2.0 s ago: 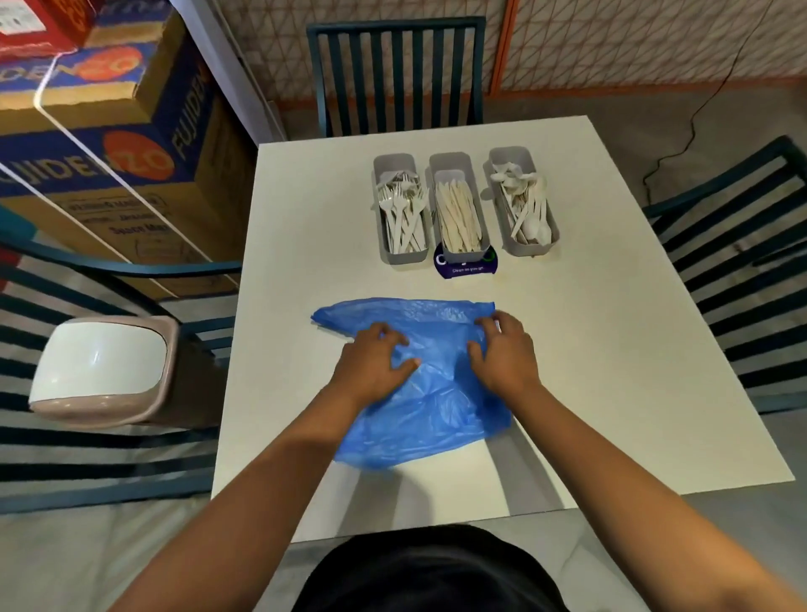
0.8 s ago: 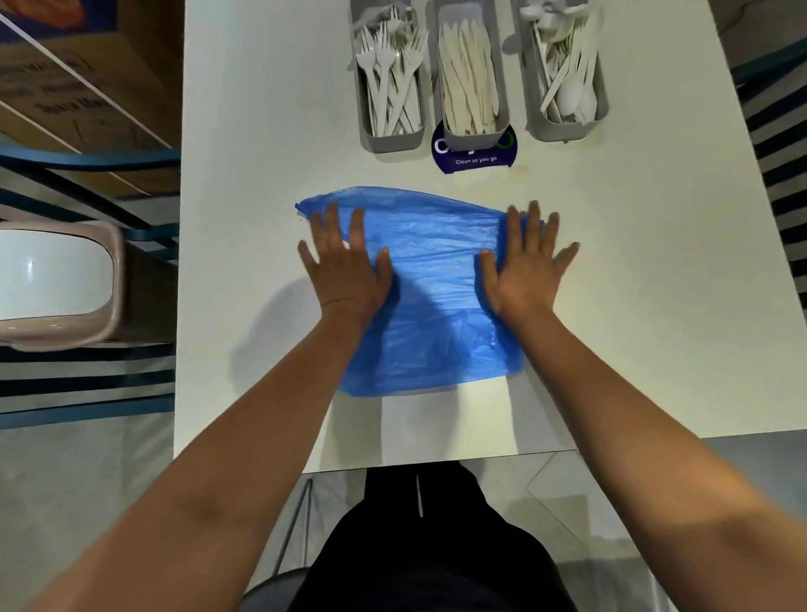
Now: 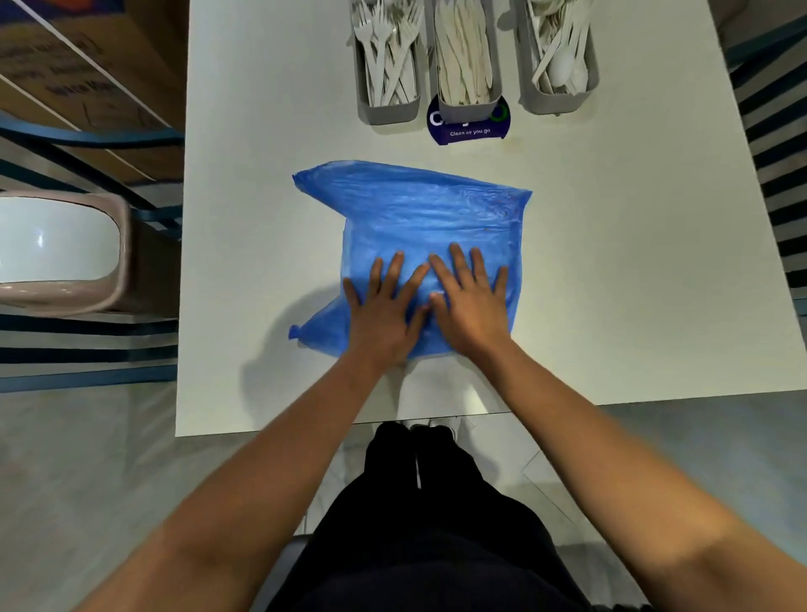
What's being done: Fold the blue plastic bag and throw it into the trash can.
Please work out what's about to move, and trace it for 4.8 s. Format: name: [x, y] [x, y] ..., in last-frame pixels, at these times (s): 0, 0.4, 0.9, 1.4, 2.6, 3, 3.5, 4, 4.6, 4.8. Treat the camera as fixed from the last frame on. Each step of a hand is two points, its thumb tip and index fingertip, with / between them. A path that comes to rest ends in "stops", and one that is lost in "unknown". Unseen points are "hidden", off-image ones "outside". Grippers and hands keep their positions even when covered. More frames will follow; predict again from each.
blue plastic bag: [426, 252] [428, 275] [424, 263] [419, 261] [429, 226] [434, 235] [437, 240] [439, 233] [440, 240] [433, 237]
left hand: [429, 304]/[420, 268] [371, 334]/[359, 306] [329, 328]/[337, 330] [315, 260]/[323, 272] [362, 184]/[357, 197] [360, 181]/[349, 197] [355, 189]/[349, 199] [454, 241]/[458, 209] [369, 221]/[354, 206] [384, 234]/[383, 221]
right hand: [433, 291]/[436, 253] [504, 301]/[511, 261] [496, 332]/[499, 323] [524, 286]/[517, 284] [526, 226]/[521, 226] [528, 227]/[525, 224] [445, 248]/[450, 213] [451, 239]/[458, 209] [522, 237]/[535, 211] [524, 241]/[533, 221]

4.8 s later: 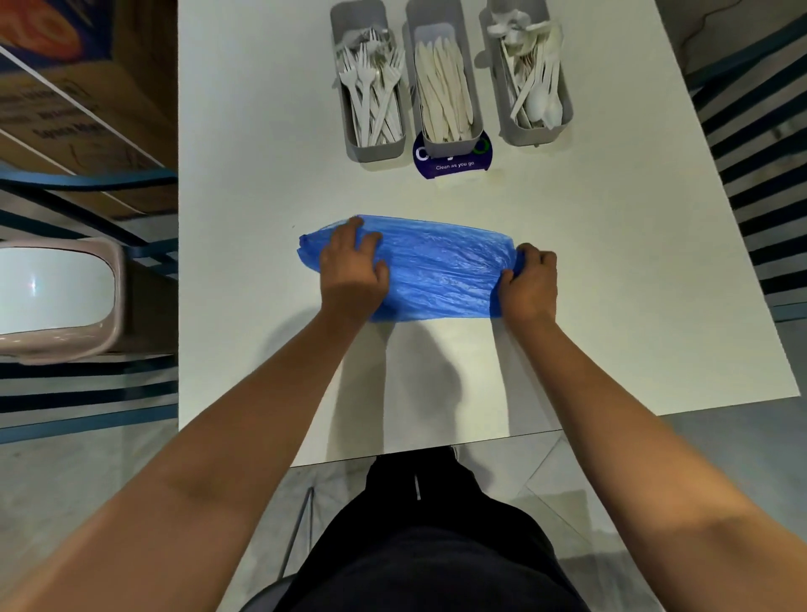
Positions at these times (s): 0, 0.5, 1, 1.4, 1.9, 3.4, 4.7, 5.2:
blue plastic bag: [426, 268] [359, 265] [384, 249] [394, 258] [384, 259] [383, 265] [387, 278] [392, 284]
left hand: [379, 268]/[377, 254] [453, 325]/[435, 287] [420, 328]/[428, 310] [389, 318]/[380, 330] [374, 309]/[359, 304] [364, 307]/[354, 327] [355, 335]/[363, 314] [366, 320]/[357, 334]
right hand: [513, 267]/[521, 247] [446, 277]/[448, 271] [447, 320]/[440, 306] [426, 310]/[442, 318] [412, 320]/[418, 285] [417, 295]/[425, 304] [419, 337]/[396, 285] [410, 309]/[416, 317]

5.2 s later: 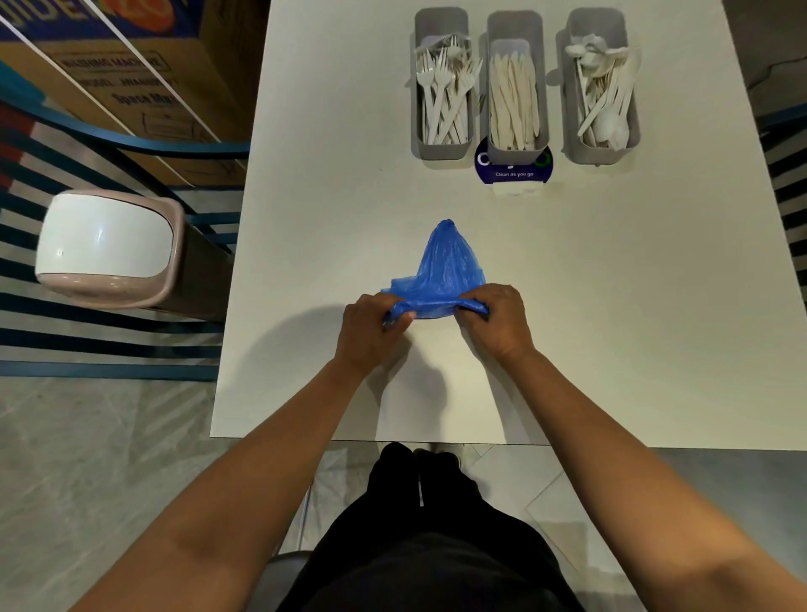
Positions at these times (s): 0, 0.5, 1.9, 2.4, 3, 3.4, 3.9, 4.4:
blue plastic bag: [441, 278] [441, 284] [446, 275] [445, 265] [444, 262] [444, 249] [461, 251] [455, 283]
left hand: [412, 307]/[400, 321] [396, 299]/[390, 307] [423, 279]/[413, 277] [426, 268]/[403, 280] [428, 285]/[417, 247] [429, 271]/[409, 262] [456, 272]/[456, 277] [428, 275]/[441, 267]
right hand: [456, 304]/[458, 313] [465, 292]/[480, 276] [472, 270]/[479, 292] [454, 288]/[456, 257] [450, 292]/[473, 251] [454, 293]/[470, 267] [460, 322]/[458, 302] [459, 282]/[463, 241]

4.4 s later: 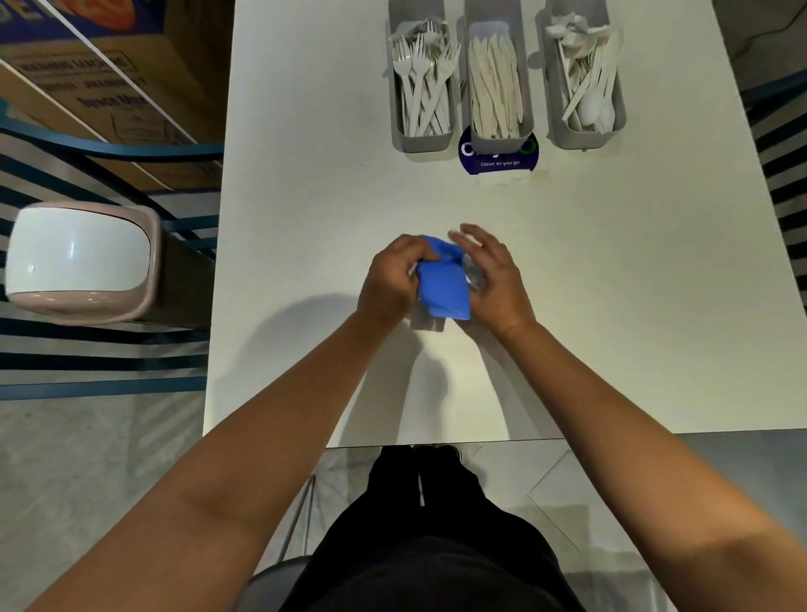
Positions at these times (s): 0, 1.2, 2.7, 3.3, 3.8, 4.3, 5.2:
blue plastic bag: [444, 280] [445, 284] [456, 285] [427, 257] [277, 263] [116, 240] [122, 255]
white trash can swing lid: [78, 251] [78, 251] [78, 251] [78, 251] [78, 251] [78, 251] [27, 237]
left hand: [417, 273]/[430, 263] [437, 296]/[424, 290] [449, 284]/[444, 284] [393, 237]/[394, 224] [243, 248]/[235, 247] [69, 247]/[56, 248] [53, 252]/outside
right hand: [448, 278]/[450, 236] [454, 290]/[461, 269] [448, 268]/[444, 258] [438, 244]/[443, 244] [294, 252]/[264, 250] [138, 245]/[120, 231] [124, 251]/[133, 242]

